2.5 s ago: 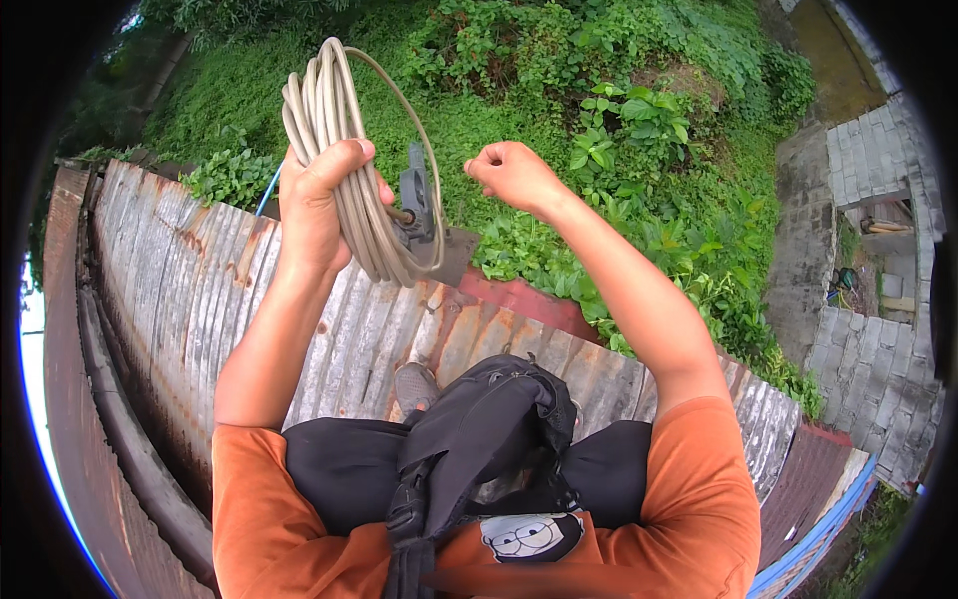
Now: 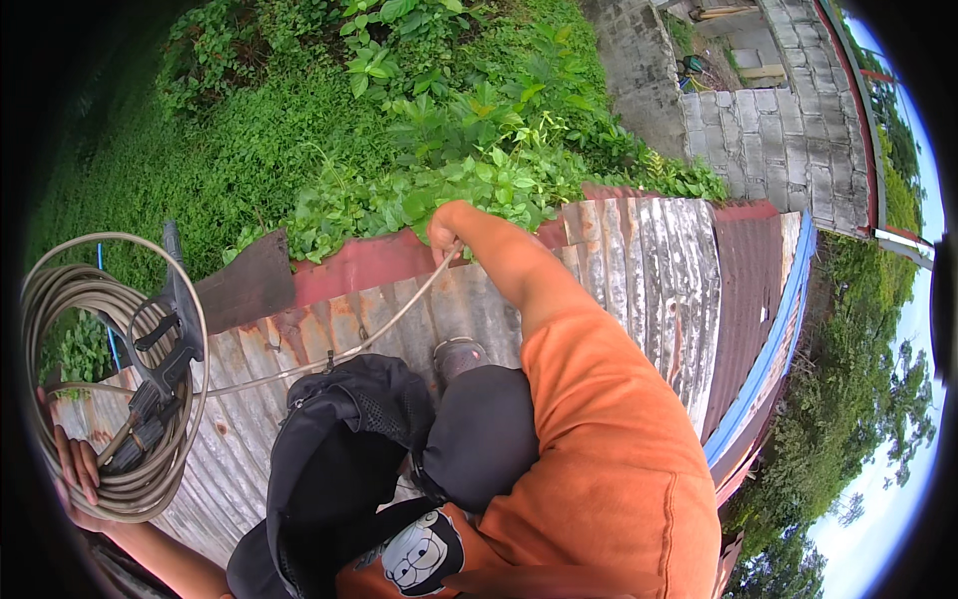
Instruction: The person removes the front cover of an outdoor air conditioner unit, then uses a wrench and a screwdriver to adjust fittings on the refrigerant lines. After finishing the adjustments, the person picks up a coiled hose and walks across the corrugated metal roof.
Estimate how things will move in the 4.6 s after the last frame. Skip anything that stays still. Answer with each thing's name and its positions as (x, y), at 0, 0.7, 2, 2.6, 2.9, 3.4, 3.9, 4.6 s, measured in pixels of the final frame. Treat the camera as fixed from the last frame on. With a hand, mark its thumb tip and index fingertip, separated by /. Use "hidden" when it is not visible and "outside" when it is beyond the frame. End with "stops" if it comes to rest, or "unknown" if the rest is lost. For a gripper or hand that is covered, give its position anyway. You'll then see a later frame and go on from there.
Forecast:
coiled beige hose with spray gun: (114, 382) (99, 336) hidden hidden hidden hidden hidden (813, 187)
right hand: (454, 257)/(443, 273) (465, 154)/(455, 143) (744, 494)/(737, 485) (766, 436)/(763, 432) (743, 435)/(738, 430) (792, 438)/(788, 433) (805, 308)/(801, 303) (755, 210)/(748, 207)

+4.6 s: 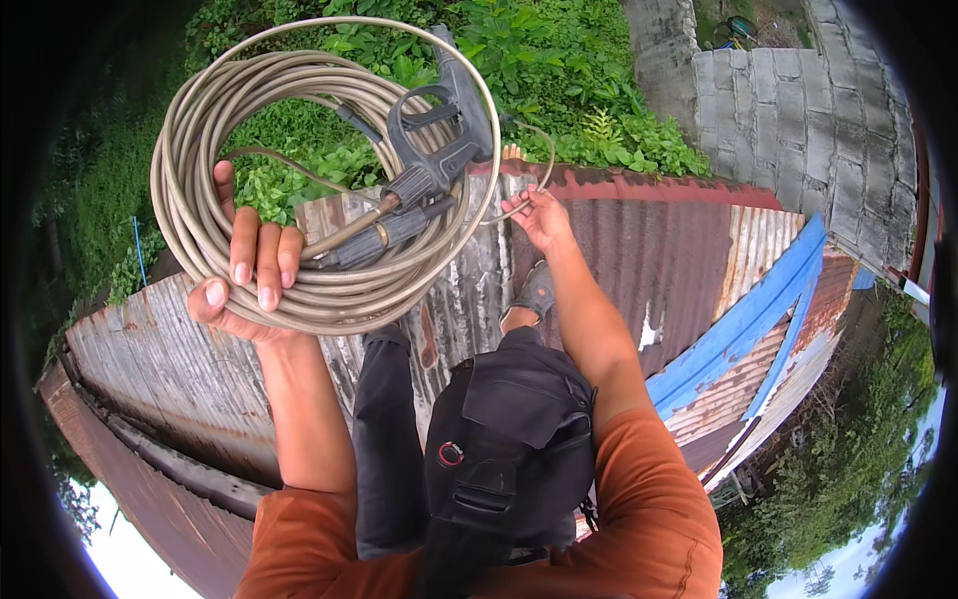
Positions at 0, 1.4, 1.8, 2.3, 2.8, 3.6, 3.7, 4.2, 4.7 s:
coiled beige hose with spray gun: (322, 180) (466, 222) (614, 227) (719, 256) (684, 265) (739, 182) (715, 182) (620, 213) (554, 226)
left hand: (215, 293)/(229, 156) (437, 355)/(484, 247) (603, 185)/(609, 197) (527, 99)/(527, 99) (607, 339)/(631, 296) (717, 335)/(726, 251) (713, 334)/(712, 253) (666, 291)/(641, 244) (585, 209)/(580, 216)
right hand: (532, 187)/(530, 182) (611, 247)/(528, 243) (699, 236)/(642, 184) (783, 311)/(773, 238) (747, 315)/(734, 264) (849, 270)/(789, 160) (832, 227)/(764, 141) (696, 176)/(664, 178) (619, 199)/(576, 214)

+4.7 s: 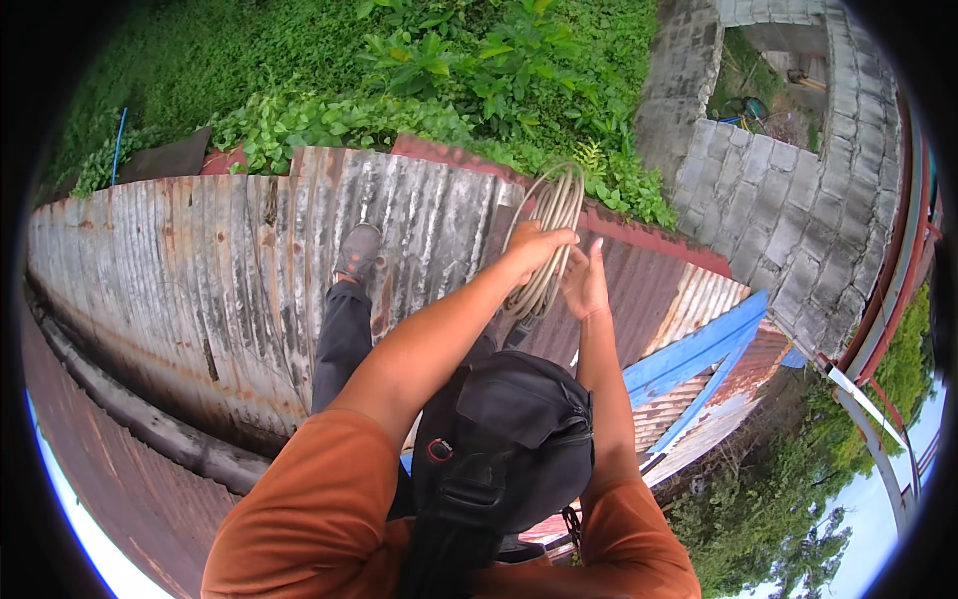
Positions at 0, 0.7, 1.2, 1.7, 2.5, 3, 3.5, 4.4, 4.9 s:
coiled beige hose with spray gun: (545, 243) (503, 284) (477, 281) (450, 255) (637, 273) (723, 315) (680, 244) (488, 67) (524, 70)
left hand: (575, 237)/(568, 241) (527, 249)/(522, 261) (485, 291)/(482, 274) (362, 309)/(412, 286) (491, 176)/(494, 170) (519, 273)/(533, 260) (543, 172)/(553, 171) outside outside/(570, 33)
right hand: (604, 237)/(562, 237) (512, 278)/(514, 273) (464, 313)/(476, 297) (536, 265)/(513, 275) (659, 339)/(655, 317) (731, 381)/(755, 372) (707, 390)/(695, 341) (764, 108)/(719, 52) (507, 115)/(492, 82)

